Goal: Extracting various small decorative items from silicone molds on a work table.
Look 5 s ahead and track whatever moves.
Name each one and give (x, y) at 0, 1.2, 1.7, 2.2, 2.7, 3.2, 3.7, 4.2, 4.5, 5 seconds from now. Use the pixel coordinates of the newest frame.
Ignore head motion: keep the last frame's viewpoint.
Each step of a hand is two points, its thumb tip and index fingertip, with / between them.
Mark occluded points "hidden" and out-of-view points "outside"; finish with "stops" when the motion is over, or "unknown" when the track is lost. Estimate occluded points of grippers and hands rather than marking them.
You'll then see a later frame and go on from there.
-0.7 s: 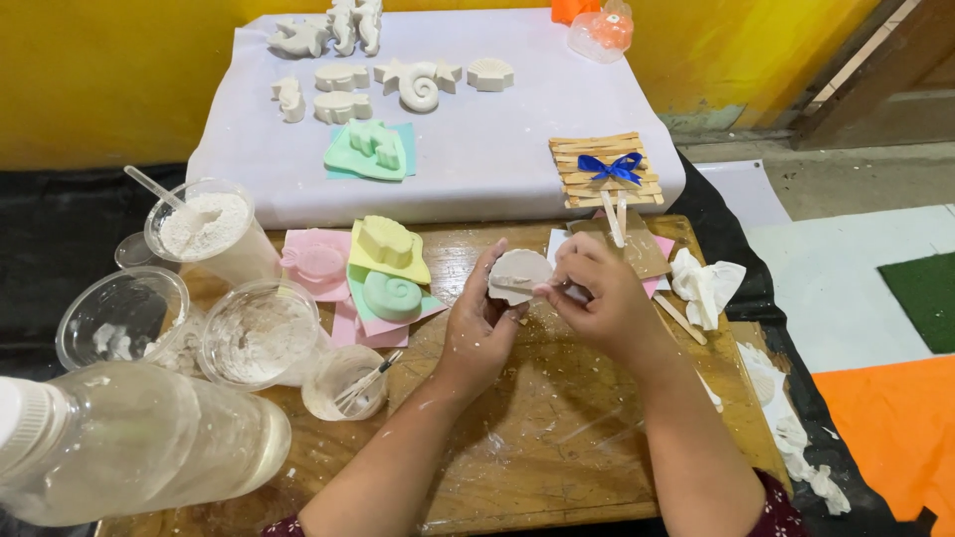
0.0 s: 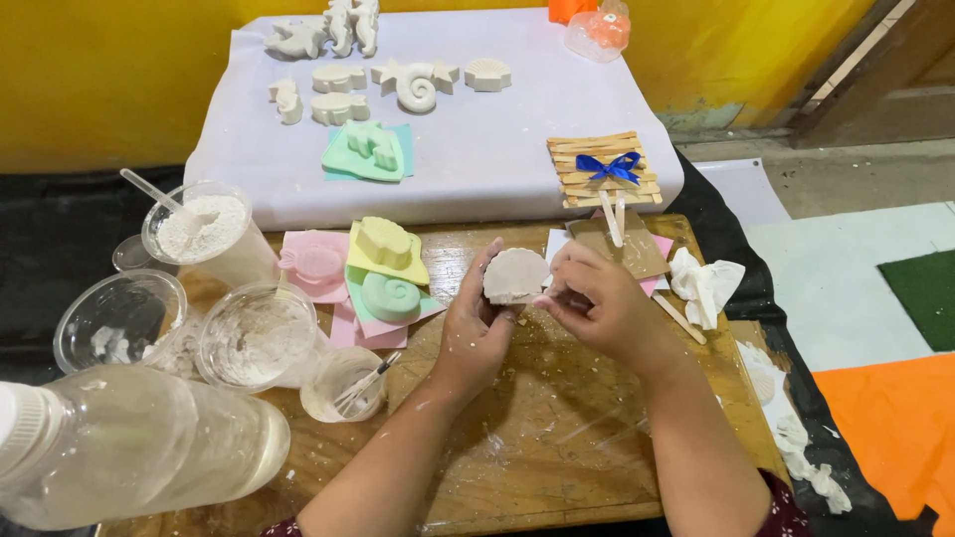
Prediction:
white plaster seashell: (515, 276) (509, 272) (506, 270) (492, 269) (477, 271) (485, 284) (485, 268) (491, 269) (482, 269) (477, 272)
wooden craft stick: (530, 298) (543, 290) (552, 293) (560, 285) (571, 285) (586, 298) (622, 316) (716, 450) stops
left hand: (517, 309)/(499, 245) (512, 307)/(491, 242) (512, 303)/(487, 238) (485, 284)/(472, 247) (499, 285)/(461, 250) (435, 266)/(466, 259) (484, 280)/(474, 242) (445, 267)/(472, 235) (434, 263)/(473, 230) (411, 272)/(475, 233)
right hand: (542, 295)/(558, 299) (553, 286)/(574, 291) (560, 292)/(582, 292) (564, 282)/(546, 273) (574, 285)/(550, 267) (555, 299)/(568, 314) (587, 293)/(578, 272) (613, 311)/(628, 339) (476, 327)/(486, 238) (482, 368)/(472, 261)

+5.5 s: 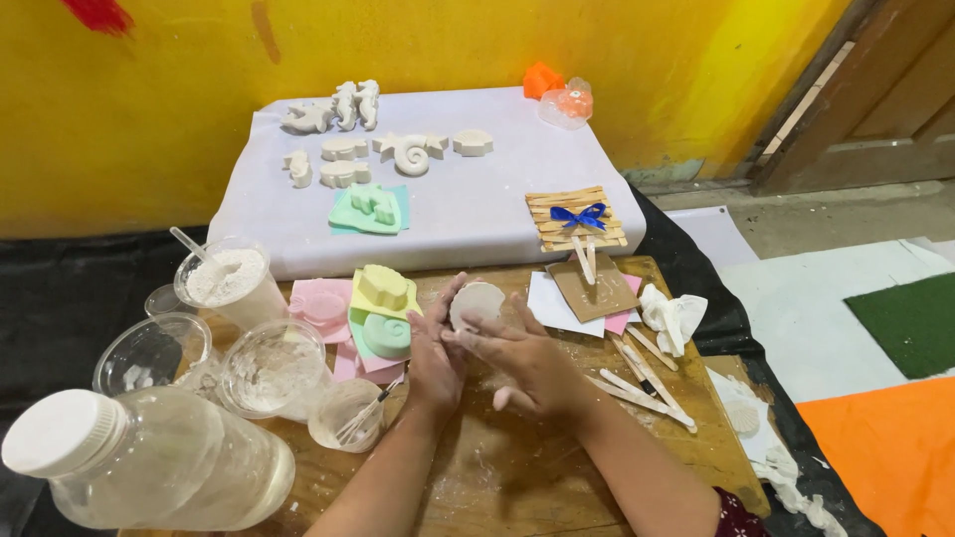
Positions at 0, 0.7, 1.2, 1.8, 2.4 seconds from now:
white plaster seashell: (477, 306) (464, 301) (467, 302) (482, 316) (496, 322)
left hand: (405, 317)/(462, 278) (392, 315)/(446, 276) (405, 309)/(452, 277) (469, 316)/(476, 284) (469, 312)/(477, 309)
right hand: (498, 409)/(452, 333) (499, 392)/(468, 316) (506, 327)/(526, 305) (540, 302)/(554, 267) (494, 350)/(527, 274)

